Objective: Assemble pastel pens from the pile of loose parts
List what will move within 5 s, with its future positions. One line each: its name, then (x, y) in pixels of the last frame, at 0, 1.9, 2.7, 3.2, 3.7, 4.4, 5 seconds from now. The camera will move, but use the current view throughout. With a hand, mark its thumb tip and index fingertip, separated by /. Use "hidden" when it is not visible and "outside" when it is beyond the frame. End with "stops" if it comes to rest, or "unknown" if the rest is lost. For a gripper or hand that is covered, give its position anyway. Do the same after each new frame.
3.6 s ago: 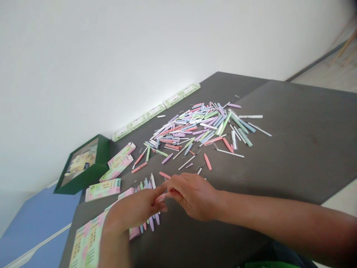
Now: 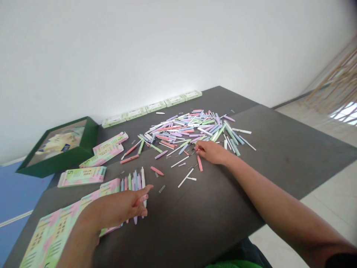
coral pink pen barrel: (143, 199) (162, 187) (162, 193) (164, 197) (158, 196) (150, 194) (152, 196)
left hand: (145, 211)/(151, 187) (169, 199)/(168, 167) (161, 206)/(165, 172) (161, 213)/(168, 180) unknown
right hand: (199, 153)/(197, 151) (157, 197)/(154, 201) (176, 145)/(178, 145) (182, 142)/(181, 140) (193, 141)/(189, 139) (166, 195)/(162, 194) (178, 171)/(171, 173)

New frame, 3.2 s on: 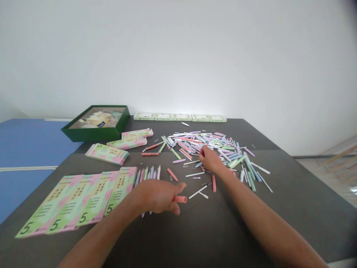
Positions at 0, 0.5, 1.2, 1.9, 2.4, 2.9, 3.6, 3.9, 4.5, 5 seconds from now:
coral pink pen barrel: (179, 199) (173, 196) (166, 191) (167, 194) (170, 195) (172, 196) (173, 197) (173, 197) (174, 199) (175, 201)
right hand: (202, 155)/(200, 154) (215, 159)/(211, 155) (175, 199)/(170, 197) (194, 181)/(186, 180) (184, 204)/(181, 204) (186, 205)/(188, 205) (184, 202)/(186, 204) (184, 202)/(186, 204) (185, 207)/(185, 203) (185, 206)/(187, 203)

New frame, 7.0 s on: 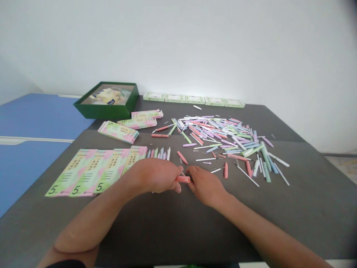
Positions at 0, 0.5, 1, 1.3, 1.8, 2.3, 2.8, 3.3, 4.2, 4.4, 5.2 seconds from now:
coral pink pen barrel: (183, 179) (180, 177) (178, 179) (175, 179) (173, 180) (175, 183) (175, 183) (173, 182) (173, 184) stops
small pink pen plunger: hidden hidden (193, 167) (199, 163) (202, 162) (206, 163) (206, 158) (202, 164) (207, 164) stops
right hand: (187, 180)/(188, 176) (186, 176)/(185, 177) (193, 169)/(189, 159) (199, 164)/(196, 159) (203, 159)/(201, 157) (206, 160)/(203, 158) (205, 159)/(202, 156) (205, 160)/(204, 159) (207, 161)/(207, 161) (207, 162)/(209, 162) (210, 155)/(207, 156)

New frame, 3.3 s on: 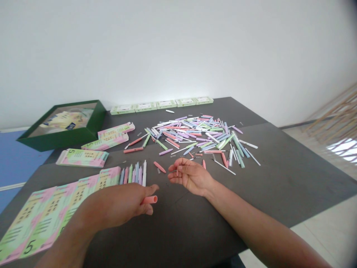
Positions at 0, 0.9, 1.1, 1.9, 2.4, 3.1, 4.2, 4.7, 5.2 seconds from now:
coral pink pen barrel: (150, 199) (149, 202) (148, 202) (148, 203) (149, 203) (149, 200) (149, 199) (148, 191) (147, 189)
small pink pen plunger: (175, 172) (180, 171) (181, 170) (182, 170) (183, 172) (190, 162) (193, 170) (191, 163) (188, 161)
left hand: (150, 208)/(157, 194) (150, 209)/(157, 193) (148, 210)/(157, 192) (150, 211)/(157, 196) (151, 211)/(157, 198) (150, 209)/(155, 197) (150, 208)/(153, 204) (147, 202)/(149, 194) (147, 202)/(143, 202)
right hand: (177, 167)/(177, 166) (179, 168)/(180, 167) (181, 168)/(181, 167) (182, 160)/(179, 163) (180, 162)/(180, 163) (190, 163)/(189, 153) (189, 161)/(192, 151) (188, 154)/(185, 154) (188, 158)/(186, 155)

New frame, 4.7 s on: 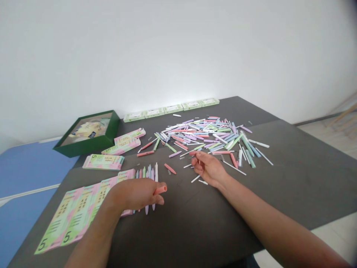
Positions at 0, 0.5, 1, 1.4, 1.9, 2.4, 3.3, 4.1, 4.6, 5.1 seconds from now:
small pink pen plunger: (200, 164) (197, 162) (196, 163) (196, 164) (195, 166) stops
left hand: (161, 200)/(162, 193) (161, 200)/(157, 200) (157, 198)/(161, 189) (157, 198)/(159, 194) (158, 198)/(159, 195) (159, 199)/(160, 196) (158, 200)/(159, 198) stops
right hand: (196, 155)/(194, 155) (197, 159)/(194, 156) (195, 169)/(195, 161) (195, 159)/(191, 157) (192, 158)/(192, 160) (193, 167)/(188, 159) (192, 162)/(188, 157) (193, 167)/(189, 157) (194, 163)/(192, 155) (196, 171)/(188, 160)

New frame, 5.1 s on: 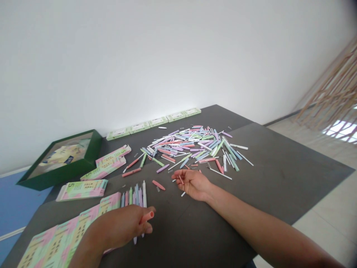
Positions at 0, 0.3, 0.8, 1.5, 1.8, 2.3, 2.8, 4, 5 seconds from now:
coral pink pen barrel: (147, 217) (148, 216) (149, 217) (149, 218) (149, 217) (148, 210) (146, 202) (144, 200) (148, 199)
small pink pen plunger: (181, 180) (181, 179) (182, 175) (183, 175) (183, 175) (184, 176) (185, 178) (196, 174) (194, 172)
left hand: (147, 228)/(150, 224) (148, 228)/(151, 221) (149, 229)/(152, 222) (149, 230)/(149, 227) (149, 229)/(150, 226) (149, 222)/(147, 222) (149, 213)/(137, 229) (146, 216)/(142, 222) (149, 215)/(147, 223)
right hand: (185, 184)/(176, 174) (184, 184)/(175, 172) (183, 181)/(178, 169) (181, 173)/(180, 168) (182, 175)/(179, 168) (185, 179)/(181, 170) (183, 177)/(183, 170) (199, 177)/(192, 175) (197, 175)/(192, 165)

